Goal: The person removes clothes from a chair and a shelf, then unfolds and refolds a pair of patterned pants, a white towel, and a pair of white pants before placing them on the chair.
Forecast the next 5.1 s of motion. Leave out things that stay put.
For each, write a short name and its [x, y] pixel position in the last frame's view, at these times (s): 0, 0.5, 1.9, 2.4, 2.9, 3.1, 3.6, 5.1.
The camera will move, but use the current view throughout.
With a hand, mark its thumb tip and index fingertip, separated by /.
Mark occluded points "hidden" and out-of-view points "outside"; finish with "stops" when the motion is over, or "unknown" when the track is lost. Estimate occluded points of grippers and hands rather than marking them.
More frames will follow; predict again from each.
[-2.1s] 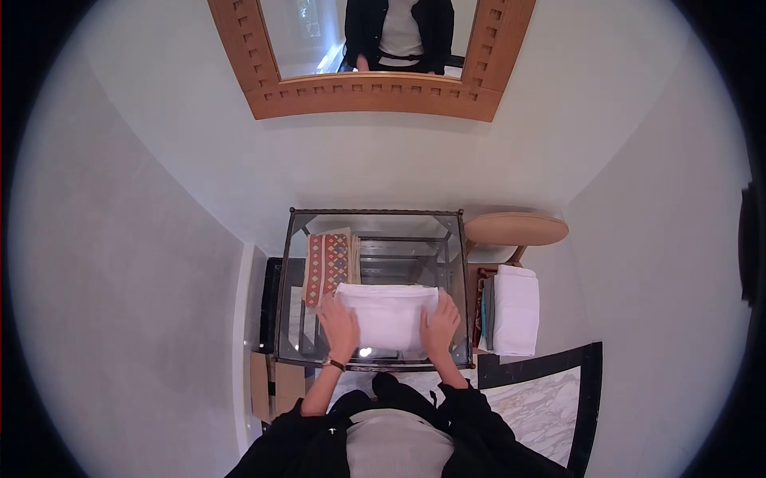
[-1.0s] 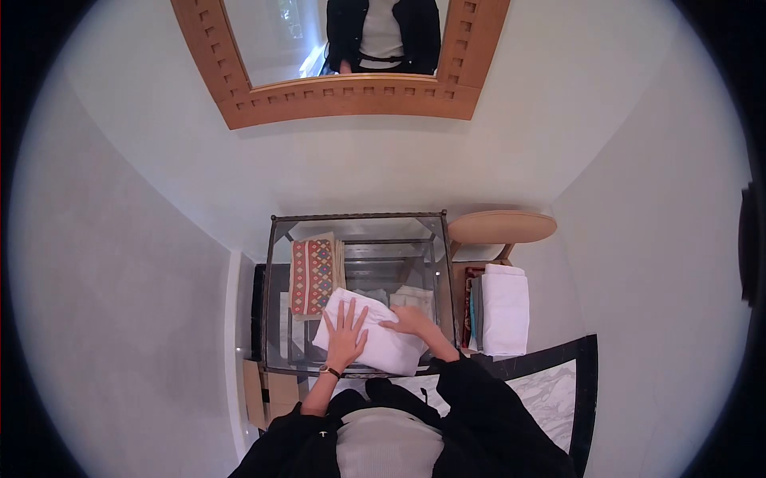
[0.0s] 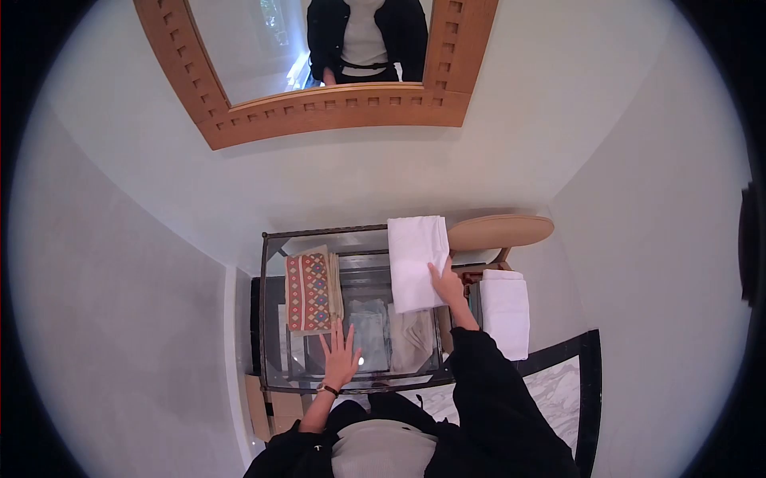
white lace-trimmed garment: [505, 314] [507, 313] [452, 385] outside outside outside [395, 472] outside
left hand: [360, 349]/[351, 326] [362, 349]/[352, 325] [395, 386]/[409, 370] outside/[369, 451] outside/[335, 467] outside/[292, 465] [334, 450]/[320, 419] outside
right hand: [429, 266]/[448, 256] [485, 293]/[505, 290] [502, 399]/[484, 388] outside/[411, 440] outside/[409, 461] outside/[429, 464] [477, 455]/[462, 430] outside

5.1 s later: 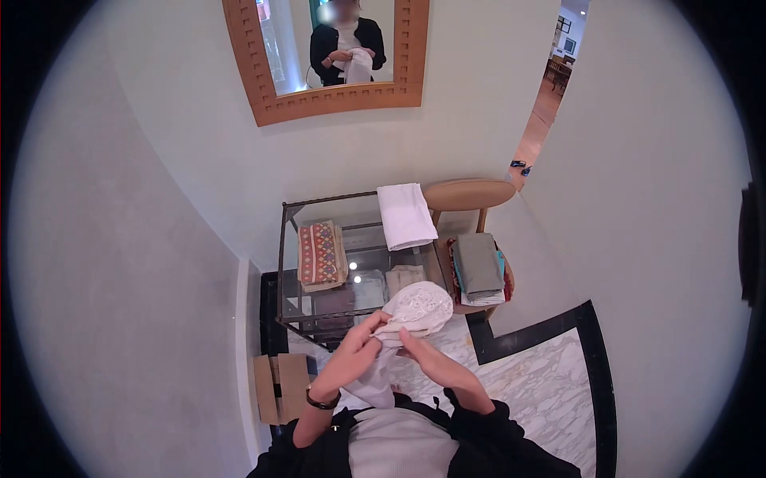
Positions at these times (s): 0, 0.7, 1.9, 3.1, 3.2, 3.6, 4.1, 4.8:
white lace-trimmed garment: [395, 332] [370, 337] [406, 293] [426, 287] [428, 295] [405, 299] [379, 296] [380, 301]
left hand: [379, 345]/[391, 325] [366, 312]/[380, 302] [407, 311]/[388, 277] [266, 313]/[268, 309] [258, 317]/[260, 312] [202, 319]/[200, 313] [104, 269]/[106, 267] [105, 288]/[110, 286]
right hand: [400, 334]/[384, 328] [412, 316]/[406, 293] [414, 212]/[414, 207] [625, 152]/[618, 151] [645, 155]/[637, 151] [645, 165]/[640, 160] [638, 194]/[634, 206] [628, 197]/[623, 201]

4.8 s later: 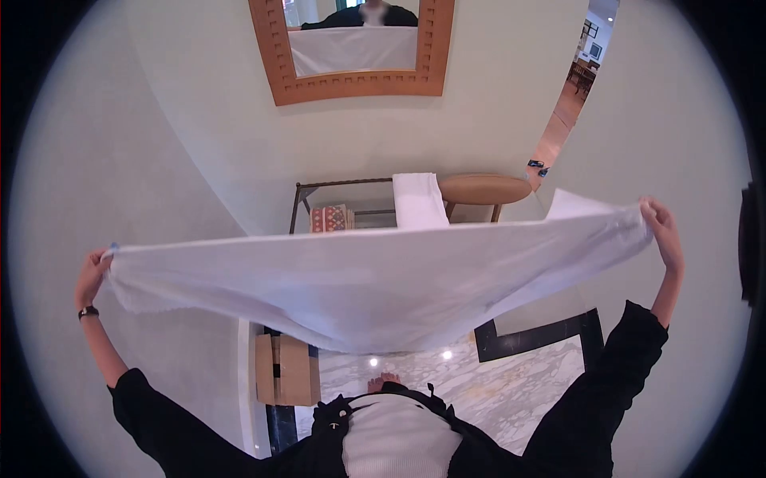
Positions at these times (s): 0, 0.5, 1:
left hand: [111, 258]/[116, 257] [129, 222]/[133, 225] [233, 277]/[270, 248]
right hand: [644, 207]/[639, 210] [614, 164]/[614, 162] [515, 148]/[514, 141]

